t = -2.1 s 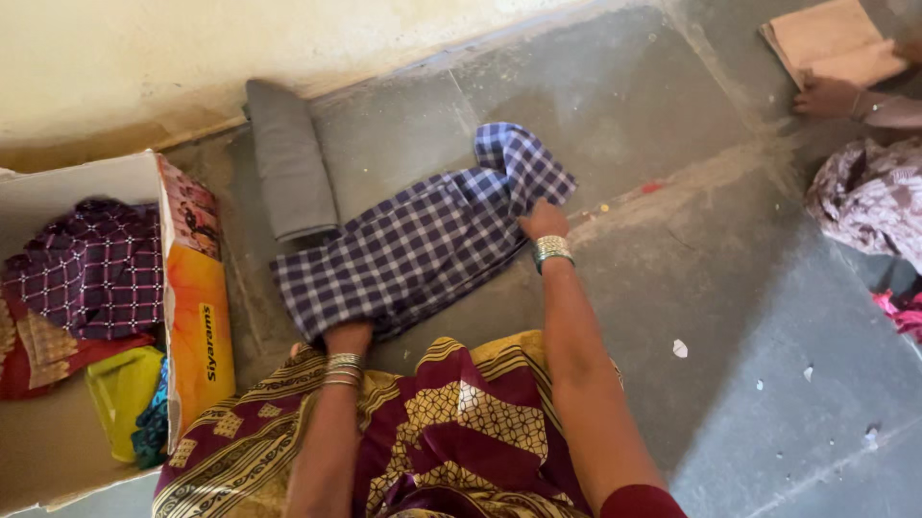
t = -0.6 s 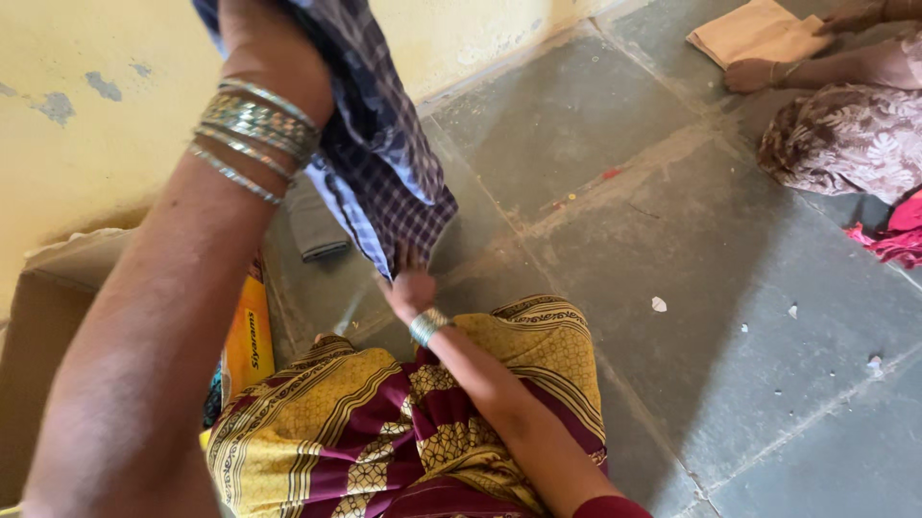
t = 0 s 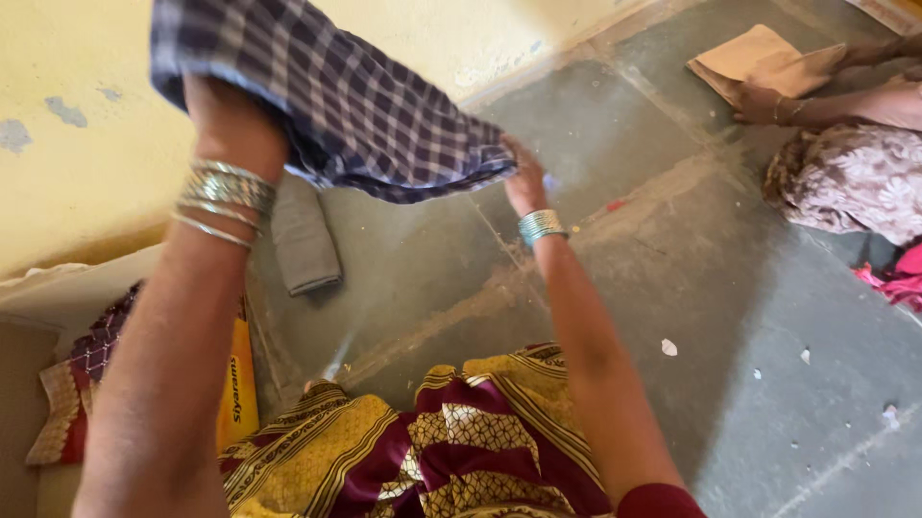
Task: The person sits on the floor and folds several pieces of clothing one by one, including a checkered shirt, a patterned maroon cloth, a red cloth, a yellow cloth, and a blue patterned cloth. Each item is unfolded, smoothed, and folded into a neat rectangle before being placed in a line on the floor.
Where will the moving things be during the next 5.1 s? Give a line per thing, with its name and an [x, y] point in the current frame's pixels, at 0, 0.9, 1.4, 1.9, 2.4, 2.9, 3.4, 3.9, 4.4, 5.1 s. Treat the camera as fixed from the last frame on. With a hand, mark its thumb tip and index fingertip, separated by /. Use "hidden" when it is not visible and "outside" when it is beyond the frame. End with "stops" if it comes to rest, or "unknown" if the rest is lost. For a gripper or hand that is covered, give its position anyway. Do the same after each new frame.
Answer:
navy and white checkered shirt: [339, 108] [429, 267] [429, 267] [437, 269] [433, 269] [415, 279] [413, 295] [412, 295] [400, 292] [454, 268]
left hand: [299, 92]/[272, 48] [393, 366]/[383, 352] [422, 373]/[397, 366] [394, 351]/[386, 344] [352, 343]/[336, 350] [291, 332]/[277, 337] [300, 339]/[273, 346] [299, 349]/[307, 347] [270, 356]/[273, 349] [366, 329]/[362, 327]
right hand: [507, 163]/[503, 140] [450, 258]/[465, 252] [448, 237]/[451, 221] [467, 234]/[480, 210] [421, 292]/[429, 258] [396, 326]/[402, 287] [374, 341]/[380, 319] [355, 371]/[326, 351] [358, 322]/[334, 319] [502, 223]/[508, 213]

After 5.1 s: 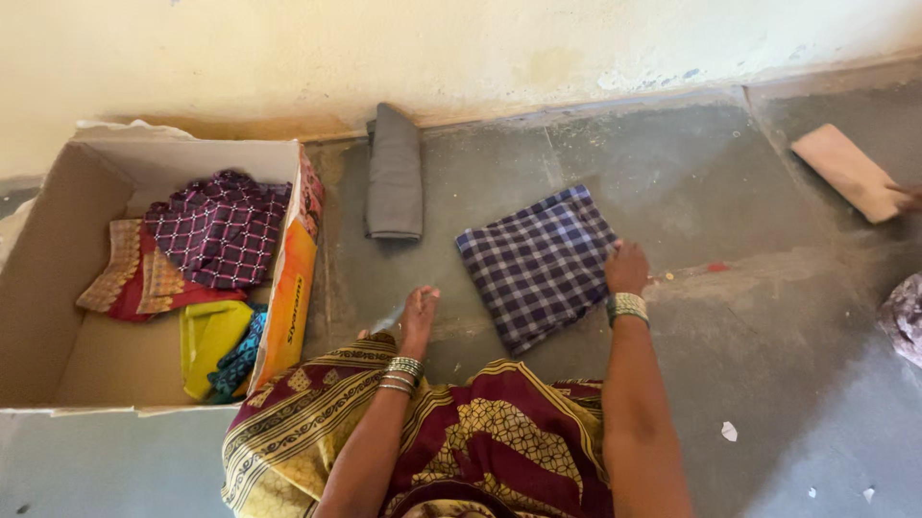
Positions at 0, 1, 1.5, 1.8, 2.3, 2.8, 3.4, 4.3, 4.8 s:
navy and white checkered shirt: [539, 268] [550, 269] [505, 286] [491, 287] [491, 284] [491, 285] [486, 287] [487, 296] [498, 283]
left hand: [435, 294]/[428, 290] [467, 305]/[460, 299] [450, 296]/[430, 289] [453, 302]/[432, 301] [453, 305]/[424, 301] [458, 310]/[426, 302] [437, 287]/[424, 266] [454, 291]/[439, 284] [482, 291]/[478, 268]
right hand: [608, 243]/[616, 235] [590, 231]/[607, 208] [510, 258]/[527, 242] [546, 270]/[560, 250] [549, 244]/[558, 236] [488, 273]/[497, 241] [459, 294]/[467, 265] [479, 295]/[479, 267] [492, 288]/[493, 265]

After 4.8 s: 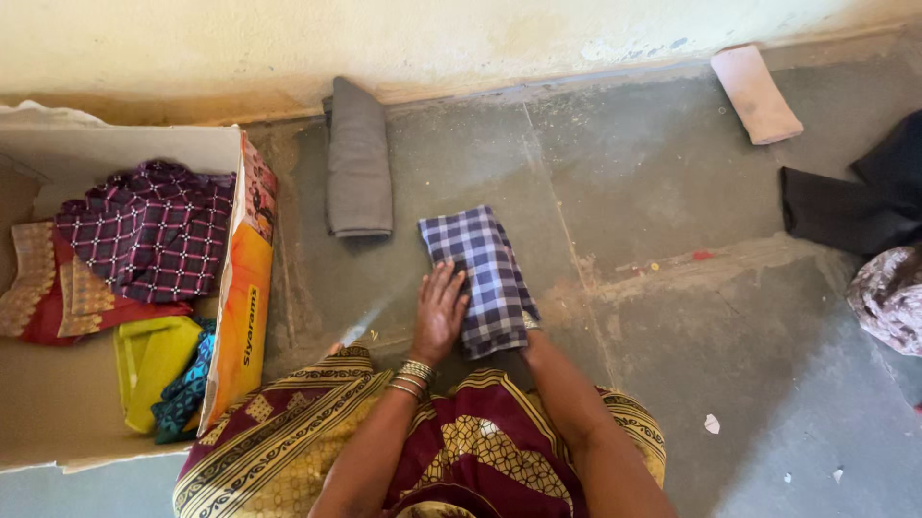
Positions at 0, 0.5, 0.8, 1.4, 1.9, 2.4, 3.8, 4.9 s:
navy and white checkered shirt: [480, 281] [477, 277] [482, 280] [477, 277] [479, 279] [476, 275] [418, 163] [418, 163]
left hand: [465, 296]/[459, 270] [502, 305]/[492, 269] [510, 318]/[499, 275] [509, 320]/[495, 282] [497, 246]/[496, 226] [493, 242]/[496, 221] [435, 304]/[412, 266] [436, 405]/[424, 389]
right hand: [472, 284]/[472, 259] [490, 273]/[487, 256] [525, 248]/[522, 237] [489, 258]/[494, 228] [486, 266]/[495, 233] [486, 334]/[468, 309] [424, 258]/[431, 224] [430, 376]/[421, 331]

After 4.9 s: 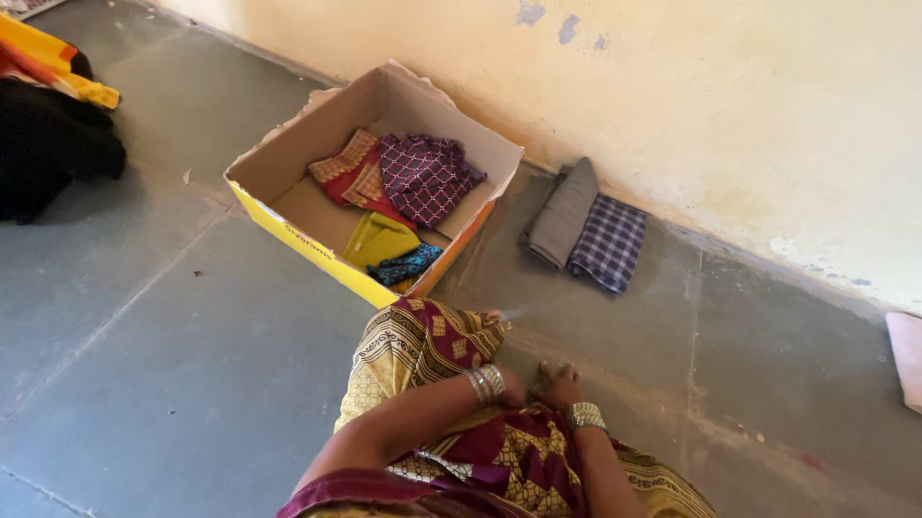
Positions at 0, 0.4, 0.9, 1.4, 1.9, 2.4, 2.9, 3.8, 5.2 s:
maroon grid-patterned garment: [426, 177] [426, 177] [426, 177] [436, 186] [447, 172] [462, 222] [472, 195] [597, 352] [581, 351]
left hand: [522, 413]/[515, 399] [469, 328]/[467, 325] [406, 201]/[397, 188] [425, 217]/[416, 199] [427, 170]/[430, 155] [479, 206]/[467, 181] [465, 175]/[458, 172] [554, 336]/[551, 333] [550, 308]/[548, 274]
right hand: [527, 392]/[539, 357] [497, 374]/[511, 343] [505, 372]/[535, 337] [505, 373]/[535, 338] [503, 378]/[536, 342] [505, 381]/[539, 346] [505, 380]/[536, 345] [519, 374]/[526, 368] [609, 358]/[621, 342]

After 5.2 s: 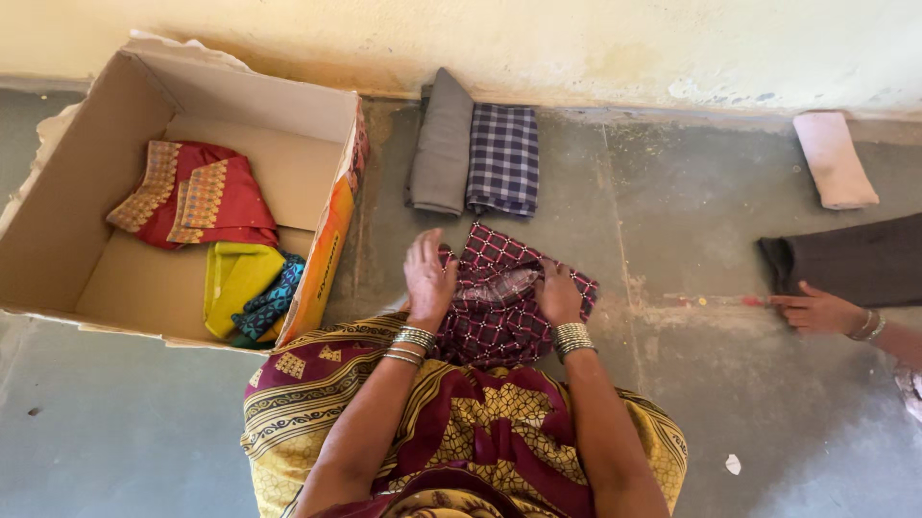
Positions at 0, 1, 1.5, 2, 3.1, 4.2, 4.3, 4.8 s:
maroon grid-patterned garment: [504, 295] [525, 321] [534, 362] [509, 454] [501, 441] [504, 323] [496, 291] [467, 197]
left hand: [456, 263]/[436, 228] [433, 256]/[436, 251] [333, 248]/[347, 232] [186, 334]/[220, 307] [527, 370]/[542, 341] unknown
right hand: [539, 282]/[544, 260] [678, 300]/[664, 284] [817, 342]/[795, 312] [882, 443]/[877, 420] [568, 326]/[570, 290] [494, 361]/[526, 321] [502, 348]/[511, 328] [635, 235]/[637, 222]

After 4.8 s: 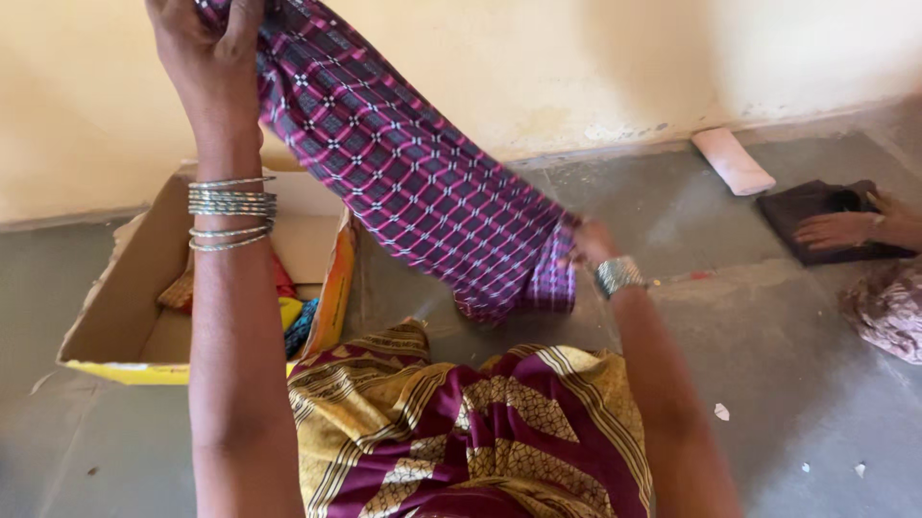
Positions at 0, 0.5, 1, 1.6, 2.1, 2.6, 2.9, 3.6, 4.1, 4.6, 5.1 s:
maroon grid-patterned garment: [425, 194] [537, 81] [588, 230] [570, 233] [565, 242] [571, 237] [570, 228] [566, 223] [563, 243] [559, 246] [534, 267]
left hand: [246, 2]/outside [382, 36]/[362, 15] [456, 318]/[445, 304] [421, 300]/[403, 283] [431, 317]/[403, 291] [429, 302]/[402, 276] [434, 293]/[418, 278] [424, 270]/[401, 270] [410, 302]/[426, 300] [422, 311]/[393, 270] [380, 304]/[359, 258]
right hand: [566, 224]/[569, 218] [702, 119]/[702, 95] [619, 287]/[617, 273] [521, 301]/[516, 291] [530, 300]/[531, 300] [531, 314]/[533, 300] [446, 318]/[441, 289] [447, 308]/[448, 297] [439, 327]/[434, 312] [470, 296]/[475, 286] [460, 351]/[462, 332]

